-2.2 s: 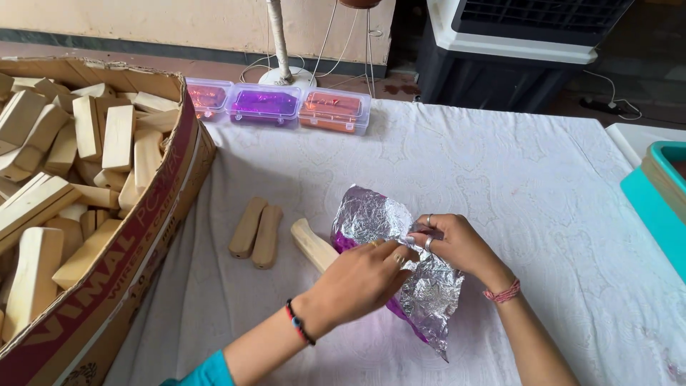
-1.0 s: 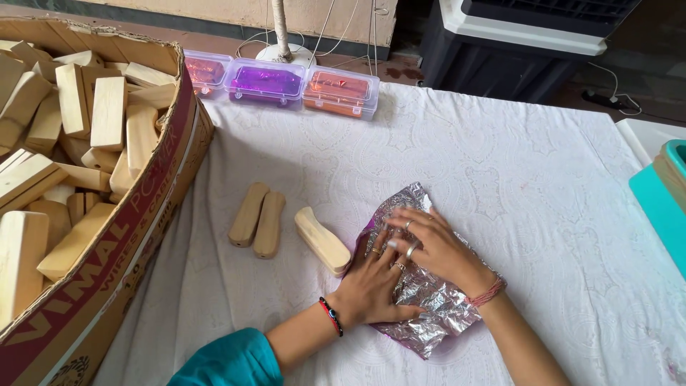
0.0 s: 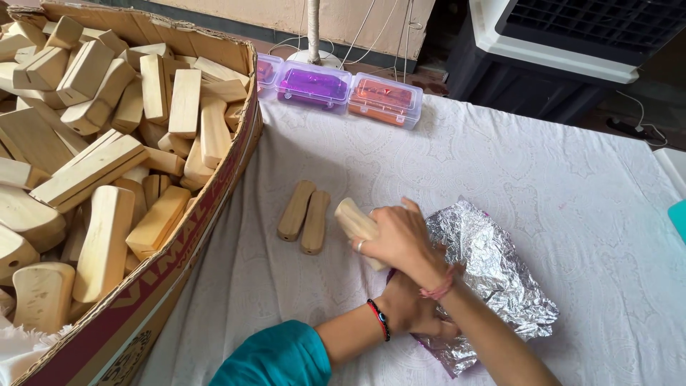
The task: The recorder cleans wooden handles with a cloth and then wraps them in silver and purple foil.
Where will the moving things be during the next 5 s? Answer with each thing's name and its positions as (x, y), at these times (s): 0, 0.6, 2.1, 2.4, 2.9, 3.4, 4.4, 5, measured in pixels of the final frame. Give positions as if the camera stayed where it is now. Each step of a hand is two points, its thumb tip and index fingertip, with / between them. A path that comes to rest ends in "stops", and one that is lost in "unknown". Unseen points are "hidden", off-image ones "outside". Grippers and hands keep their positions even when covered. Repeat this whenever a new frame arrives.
purple and silver foil sheet: (482, 281) (430, 286) (421, 282) (423, 284) (427, 285) (430, 278) stops
stacked pair of wooden handles: (361, 231) (430, 235) (422, 231) (422, 232) (423, 231) (425, 228) (429, 236) (430, 248)
left hand: (459, 334)/(461, 267) (398, 311)/(394, 264) (408, 215)/(402, 199) (412, 214)/(407, 209) (423, 231)/(422, 206) (398, 246)/(405, 215) (401, 242)/(399, 225) (403, 259)/(409, 234)
right hand: (354, 246)/(373, 235) (435, 252)/(435, 230) (440, 250)/(435, 222) (439, 251)/(438, 222) (438, 251)/(440, 221) (442, 246)/(440, 218) (444, 242)/(435, 220) (445, 266)/(438, 233)

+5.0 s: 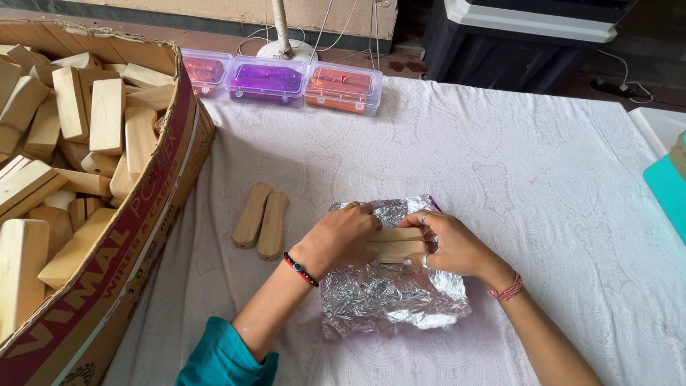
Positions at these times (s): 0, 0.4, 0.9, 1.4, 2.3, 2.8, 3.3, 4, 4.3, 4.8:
purple and silver foil sheet: (394, 274) (399, 263) (383, 261) (385, 261) (383, 270) (384, 272) (386, 272) (389, 264) (389, 264) (398, 235)
stacked pair of wooden handles: (393, 243) (386, 231) (377, 226) (378, 224) (385, 228) (386, 233) (384, 232) (382, 229) (381, 230) (390, 231)
left hand: (368, 257)/(373, 231) (364, 246)/(359, 218) (424, 357)/(406, 292) (365, 202)/(367, 191) (372, 242)/(385, 215) (374, 242)/(386, 214) (371, 243)/(380, 218) (371, 342)/(385, 289) (349, 292)/(355, 275) (360, 209)/(353, 211)
right hand: (409, 261)/(401, 227) (401, 250)/(392, 215) (396, 241)/(388, 209) (393, 240)/(387, 205) (416, 211)/(411, 196) (414, 237)/(406, 208) (404, 246)/(400, 220) (405, 244)/(402, 220) (403, 245)/(399, 223) (407, 248)/(400, 225)

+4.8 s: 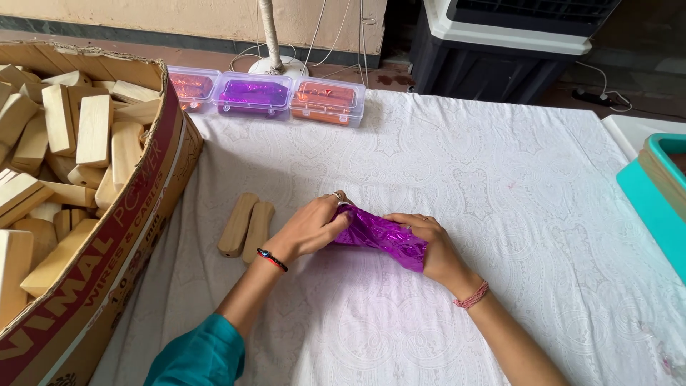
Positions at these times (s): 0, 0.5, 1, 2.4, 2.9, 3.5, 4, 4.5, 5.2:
purple and silver foil sheet: (381, 236) (367, 229) (373, 227) (373, 222) (361, 220) (369, 228) (377, 225) (384, 230) (380, 231)
left hand: (342, 212)/(337, 215) (353, 222)/(347, 213) (356, 221)/(342, 212) (351, 223)/(348, 216) (340, 206)/(339, 202) (345, 220)/(340, 193) (347, 221)/(346, 196) (338, 194)/(334, 178) (379, 247)/(391, 216)
right hand: (389, 249)/(382, 227) (396, 245)/(383, 225) (393, 238)/(391, 224) (382, 232)/(386, 222) (388, 226)/(385, 227) (399, 242)/(395, 232) (404, 224)/(400, 226) (401, 230)/(396, 229) (416, 221)/(417, 221)

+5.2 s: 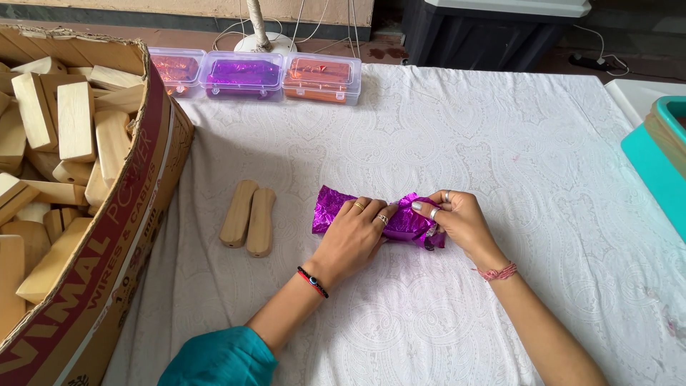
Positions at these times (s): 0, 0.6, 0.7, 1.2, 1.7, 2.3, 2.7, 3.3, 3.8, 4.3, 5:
purple and silver foil sheet: (384, 218) (381, 221) (379, 221) (379, 217) (355, 236) (358, 227) (370, 226) (356, 240) (361, 240) (379, 232) (385, 244)
left hand: (384, 234)/(395, 202) (380, 241)/(379, 215) (380, 239)/(380, 212) (375, 237)/(372, 209) (352, 253)/(354, 226) (357, 239)/(358, 226) (377, 240)/(371, 219) (375, 244)/(367, 230) (376, 237)/(384, 234) (385, 214)/(397, 221) (398, 223)/(394, 217)
right hand: (420, 205)/(420, 205) (411, 230)/(433, 237) (412, 232)/(426, 235) (433, 209)/(428, 203) (413, 236)/(402, 211) (443, 192)/(439, 182) (391, 230)/(406, 190) (407, 231)/(392, 198) (411, 220)/(419, 204) (420, 208)/(412, 193) (420, 214)/(403, 200)

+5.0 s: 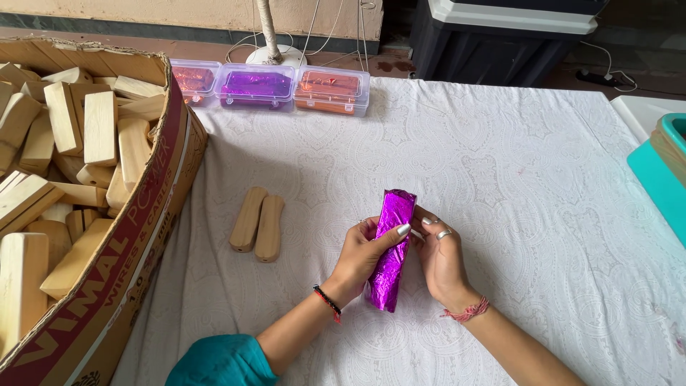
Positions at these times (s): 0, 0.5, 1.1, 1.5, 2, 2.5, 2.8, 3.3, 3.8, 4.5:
purple and silver foil sheet: (391, 250) (397, 247) (394, 263) (394, 269) (406, 236) (399, 223) (403, 216) (395, 224) (381, 201) (343, 191)
left hand: (404, 229)/(401, 223) (413, 243)/(396, 202) (414, 254)/(406, 230) (414, 263)/(404, 253) (372, 276)/(372, 269) (374, 249)/(368, 204) (375, 236)/(376, 201) (372, 217)/(366, 200) (357, 201)/(360, 192) (322, 185)/(309, 188)
right hand: (427, 220)/(409, 207) (411, 230)/(412, 202) (412, 243)/(405, 218) (414, 240)/(406, 222) (436, 214)/(430, 212) (430, 215)/(428, 209) (430, 213)/(426, 211) (417, 224)/(417, 217) (400, 199)/(400, 192) (357, 187)/(366, 186)

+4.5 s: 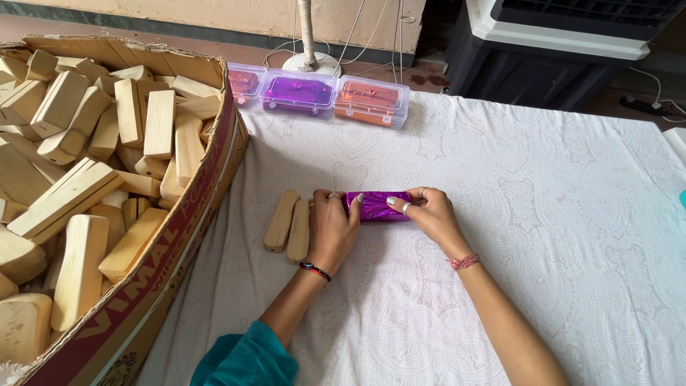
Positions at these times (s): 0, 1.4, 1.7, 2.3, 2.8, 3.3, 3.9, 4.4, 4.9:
purple and silver foil sheet: (377, 206) (345, 197) stops
purple and silver foil sheet: hidden hidden hidden hidden outside outside hidden outside (389, 280)
left hand: (357, 198)/(344, 200) (322, 218)/(313, 168) (305, 245)/(304, 187) outside outside outside unknown
right hand: (392, 203)/(400, 203) (371, 216)/(382, 172) (385, 227)/(391, 194) (410, 218)/(415, 197) (395, 217)/(398, 203) (395, 220)/(397, 210) (387, 229)/(386, 218) (429, 249)/(426, 232) (428, 288)/(404, 268)

